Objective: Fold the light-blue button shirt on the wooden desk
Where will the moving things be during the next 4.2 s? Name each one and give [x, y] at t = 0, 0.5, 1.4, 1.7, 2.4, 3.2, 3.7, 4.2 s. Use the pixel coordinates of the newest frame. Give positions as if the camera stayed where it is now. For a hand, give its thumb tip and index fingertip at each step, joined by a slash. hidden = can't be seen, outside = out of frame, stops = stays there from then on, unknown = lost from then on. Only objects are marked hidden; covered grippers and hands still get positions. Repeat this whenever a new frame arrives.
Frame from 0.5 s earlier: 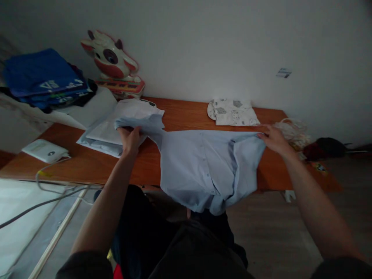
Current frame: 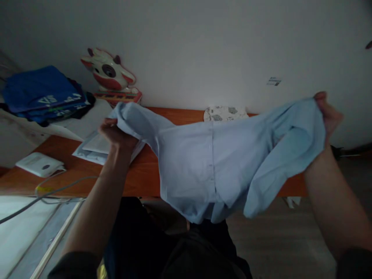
light-blue button shirt: [212, 164] [209, 173] [205, 176] [209, 186] [207, 187] [208, 188] [211, 189] [213, 187]
right hand: [307, 108]/[291, 110] [246, 158]/[246, 146] [232, 181]/[231, 179] unknown

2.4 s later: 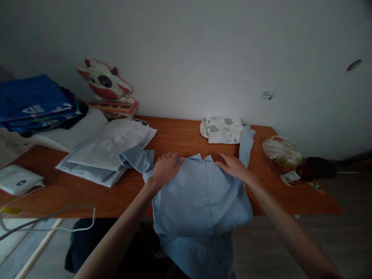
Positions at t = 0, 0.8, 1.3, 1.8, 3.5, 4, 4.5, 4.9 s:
light-blue button shirt: [202, 205] [203, 206] [206, 207] [210, 205] [205, 218] [193, 227] [205, 204] [209, 201]
left hand: [183, 161]/[180, 160] [184, 167]/[188, 156] [145, 167]/[146, 165] unknown
right hand: [217, 164]/[216, 162] [211, 168]/[210, 156] [210, 166]/[212, 153] [185, 176]/[185, 162] [167, 191]/[162, 175] unknown

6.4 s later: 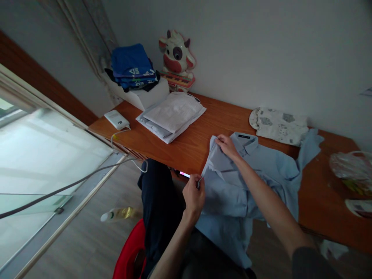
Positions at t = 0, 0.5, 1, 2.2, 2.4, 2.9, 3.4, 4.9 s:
left hand: [203, 180]/[203, 179] [202, 184]/[202, 184] [207, 192]/[209, 192] [203, 184]/[204, 185] [203, 184]/[204, 184] [203, 184]/[204, 187] [200, 187]/[201, 186] [205, 174]/[217, 163]
right hand: [215, 139]/[214, 142] [214, 143]/[215, 143] [219, 143]/[218, 144] [219, 143]/[218, 142] [219, 143]/[218, 142] [218, 143]/[218, 142] [219, 143]/[218, 141] [318, 245]/[313, 232]

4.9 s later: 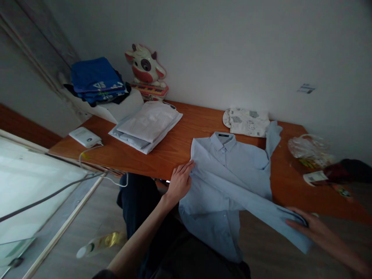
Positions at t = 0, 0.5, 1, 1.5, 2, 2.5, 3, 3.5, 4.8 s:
left hand: [188, 177]/[197, 164] [187, 175]/[200, 168] [201, 153]/[204, 145] [210, 161]/[209, 147] [217, 149]/[207, 149] [199, 143]/[197, 146] [198, 140]/[199, 140] [162, 185]/[169, 191] [184, 228]/[187, 227]
right hand: [288, 218]/[284, 208] [290, 220]/[283, 208] [280, 213]/[275, 212] [282, 224]/[276, 216] unknown

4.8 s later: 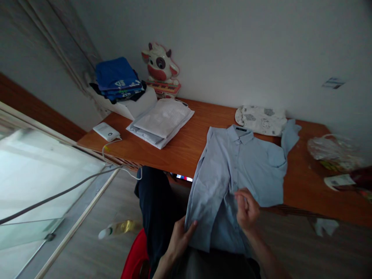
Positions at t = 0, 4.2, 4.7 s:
left hand: [196, 221]/[198, 221] [228, 190]/[237, 190] [234, 204]/[242, 195]

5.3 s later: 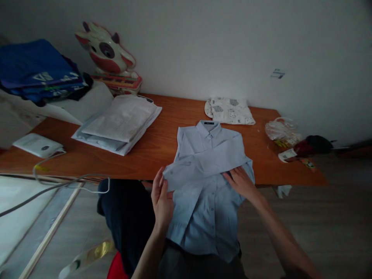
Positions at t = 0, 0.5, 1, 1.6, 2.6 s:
left hand: [166, 178]/[159, 169] [180, 190]/[162, 182] [225, 210]/[232, 194] [259, 254]/[266, 250] [233, 171]/[228, 167]
right hand: [225, 173]/[223, 165] [238, 149]/[238, 139] [230, 144]/[233, 137] [240, 138]/[236, 142] [244, 199]/[246, 194]

